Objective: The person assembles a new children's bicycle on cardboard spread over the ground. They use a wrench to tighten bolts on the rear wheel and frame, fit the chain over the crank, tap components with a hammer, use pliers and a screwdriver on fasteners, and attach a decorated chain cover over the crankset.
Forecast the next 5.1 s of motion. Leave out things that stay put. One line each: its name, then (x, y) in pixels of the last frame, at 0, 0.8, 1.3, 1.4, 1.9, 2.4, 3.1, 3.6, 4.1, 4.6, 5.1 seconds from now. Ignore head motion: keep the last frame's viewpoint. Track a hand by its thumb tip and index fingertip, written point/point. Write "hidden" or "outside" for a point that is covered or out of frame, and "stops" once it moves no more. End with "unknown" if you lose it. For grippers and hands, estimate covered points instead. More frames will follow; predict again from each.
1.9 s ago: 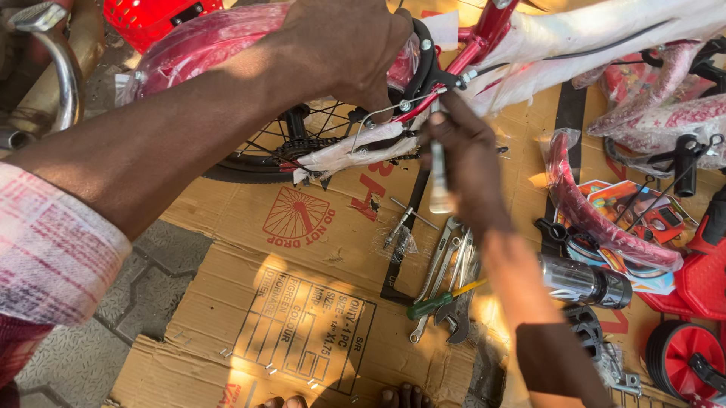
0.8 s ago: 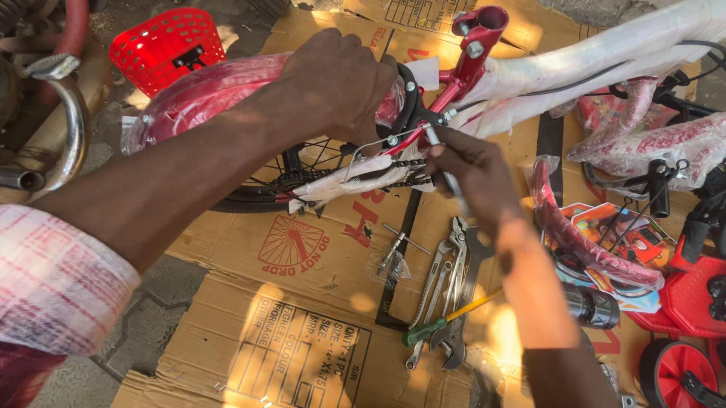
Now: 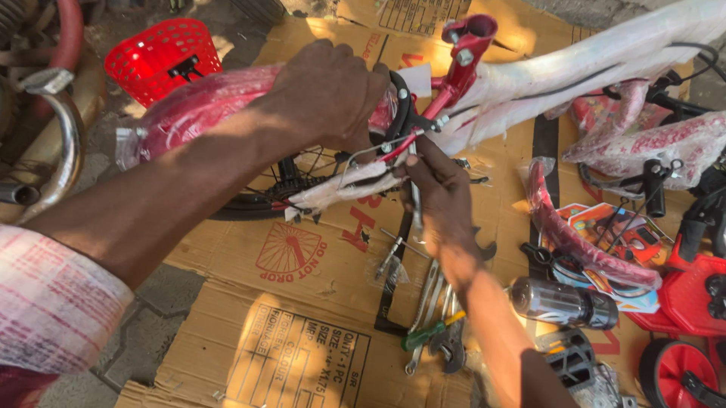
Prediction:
small silver combination wrench: (415, 190) (421, 192) (488, 147) (489, 145) (404, 194) (471, 168) (410, 194) (487, 150) (427, 188) (407, 194) (482, 155)
left hand: (370, 158)/(361, 83) (366, 160)/(361, 89) (368, 156)/(365, 82) (370, 162)/(372, 79) (373, 145)/(373, 74) (372, 160)/(374, 75) (380, 163)/(360, 92) (371, 167)/(365, 87) (370, 161)/(367, 98) (362, 133)/(371, 83) (366, 135)/(370, 91)
right hand: (410, 162)/(408, 137) (413, 167)/(415, 142) (470, 146)/(450, 124) (470, 135)/(452, 118) (399, 181)/(410, 147) (458, 155)/(450, 132) (403, 180)/(412, 149) (476, 143)/(456, 123) (420, 175)/(421, 147) (409, 181)/(415, 149) (469, 149)/(454, 130)

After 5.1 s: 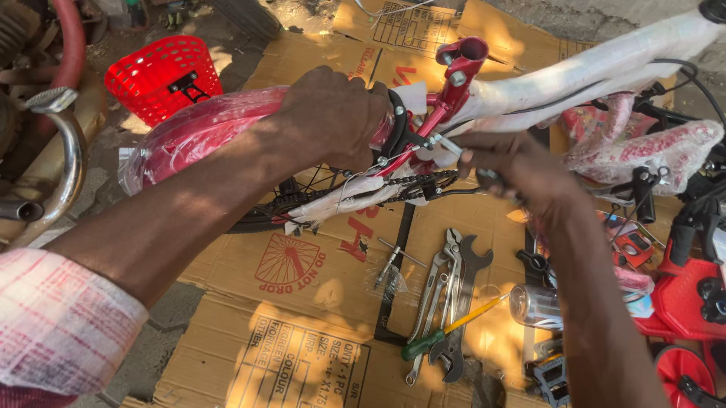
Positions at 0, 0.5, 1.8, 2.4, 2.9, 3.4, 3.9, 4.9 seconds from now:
small silver combination wrench: (476, 165) (423, 198) (488, 149) (401, 210) (441, 199) (471, 180) (414, 205) (427, 196)
right hand: (463, 160)/(449, 141) (416, 189)/(421, 159) (473, 141)/(456, 136) (401, 200)/(402, 172) (447, 192)/(434, 168) (465, 169)/(451, 152) (415, 195)/(413, 165) (429, 191)/(423, 166)

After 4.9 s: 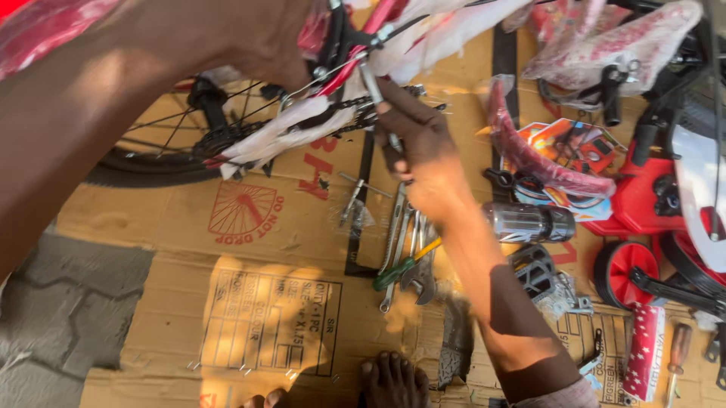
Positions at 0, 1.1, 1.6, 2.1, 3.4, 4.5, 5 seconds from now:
small silver combination wrench: (383, 117) (383, 126) (411, 100) (433, 77) outside (442, 69) (317, 144)
right hand: (385, 110)/(377, 81) (385, 117)/(373, 83) (406, 87)/(383, 72) (423, 67)/(394, 66) outside (430, 70)/(436, 46) (318, 131)/(302, 141)

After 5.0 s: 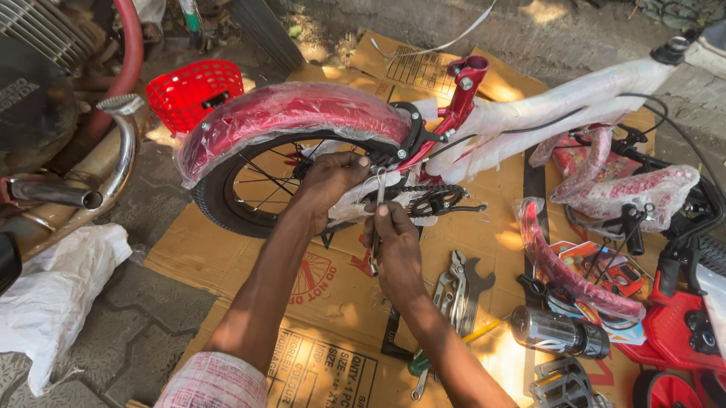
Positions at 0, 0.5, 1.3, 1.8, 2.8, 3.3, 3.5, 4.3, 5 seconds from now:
small silver combination wrench: (378, 221) (384, 207) (411, 206) (365, 214) (428, 151) (412, 168) (410, 176) (392, 187) (396, 194)
left hand: (369, 162)/(375, 170) (369, 160)/(373, 167) (366, 154)/(367, 157) (368, 153)/(370, 159) (373, 153)/(372, 170) (360, 141)/(377, 165) (367, 143)/(384, 165) (368, 144)/(383, 165) (370, 153)/(387, 167)
right hand: (381, 211)/(366, 217) (383, 197)/(376, 205) (402, 193)/(398, 188) (374, 191)/(369, 198) (399, 160)/(431, 118) (377, 166)/(413, 139) (383, 170)/(412, 144) (379, 177)/(388, 163) (395, 188)/(392, 163)

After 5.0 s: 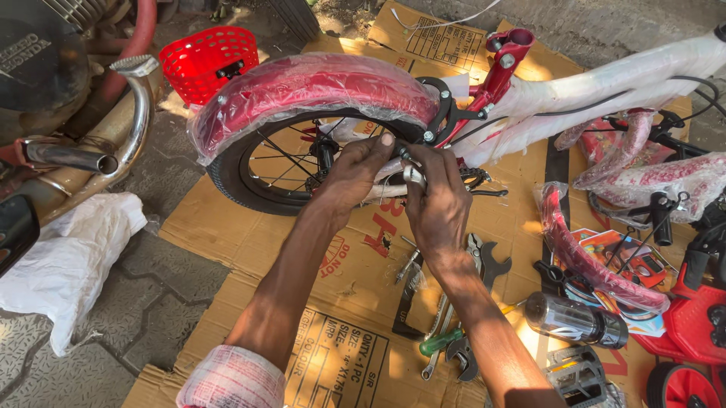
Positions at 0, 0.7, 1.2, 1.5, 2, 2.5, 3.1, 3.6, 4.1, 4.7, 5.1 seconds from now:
small silver combination wrench: (416, 179) (395, 216) (439, 179) (437, 173) (420, 169) (412, 176) (423, 165) (433, 195) (439, 172) (391, 208) (441, 231)
left hand: (391, 135)/(406, 150) (391, 130)/(405, 148) (392, 129)/(407, 148) (394, 130)/(409, 152) (393, 134)/(408, 151) (395, 135)/(408, 157) (398, 130)/(412, 151) (396, 133)/(409, 156) (390, 125)/(404, 147) (392, 125)/(403, 146) (398, 139)/(383, 139)
right hand: (415, 173)/(414, 146) (383, 206)/(393, 192) (421, 176)/(415, 171) (430, 159)/(429, 160) (411, 162)/(418, 165) (410, 167)/(422, 160) (413, 155)/(416, 159) (413, 156)/(405, 176) (422, 163)/(420, 160) (415, 175)/(400, 182) (444, 206)/(435, 211)

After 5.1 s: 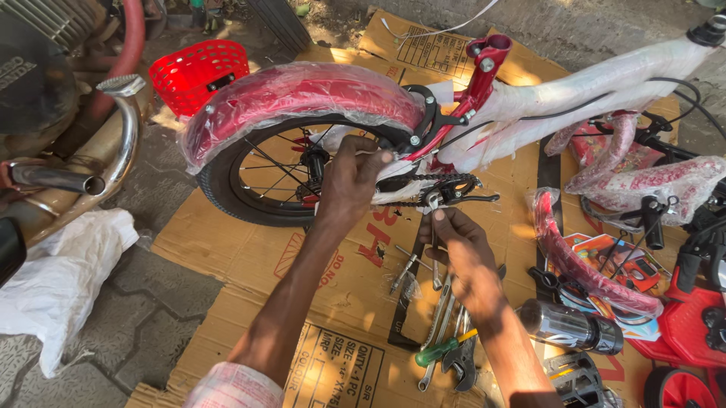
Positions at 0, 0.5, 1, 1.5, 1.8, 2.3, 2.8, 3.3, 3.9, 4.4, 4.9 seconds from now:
small silver combination wrench: (436, 240) (419, 218) (413, 193) (413, 184) (420, 179) (415, 179) (410, 206) (426, 188) (427, 215) (427, 161) (430, 160)
left hand: (391, 150)/(376, 150) (381, 153)/(390, 161) (383, 154)/(390, 167) (383, 145)/(388, 158) (380, 137)/(389, 162) (378, 138)/(389, 162) (381, 144)/(391, 162) (379, 150)/(373, 149) (375, 150)/(376, 146) (381, 151)/(379, 146) (390, 127)/(378, 145)
right hand: (438, 215)/(429, 220) (414, 198)/(408, 199) (402, 184)/(405, 187) (402, 175)/(408, 182) (409, 170)/(416, 168) (410, 169)/(416, 168) (401, 181)/(397, 192) (422, 180)/(416, 189) (422, 208)/(414, 199) (423, 160)/(426, 151) (415, 157)/(422, 148)

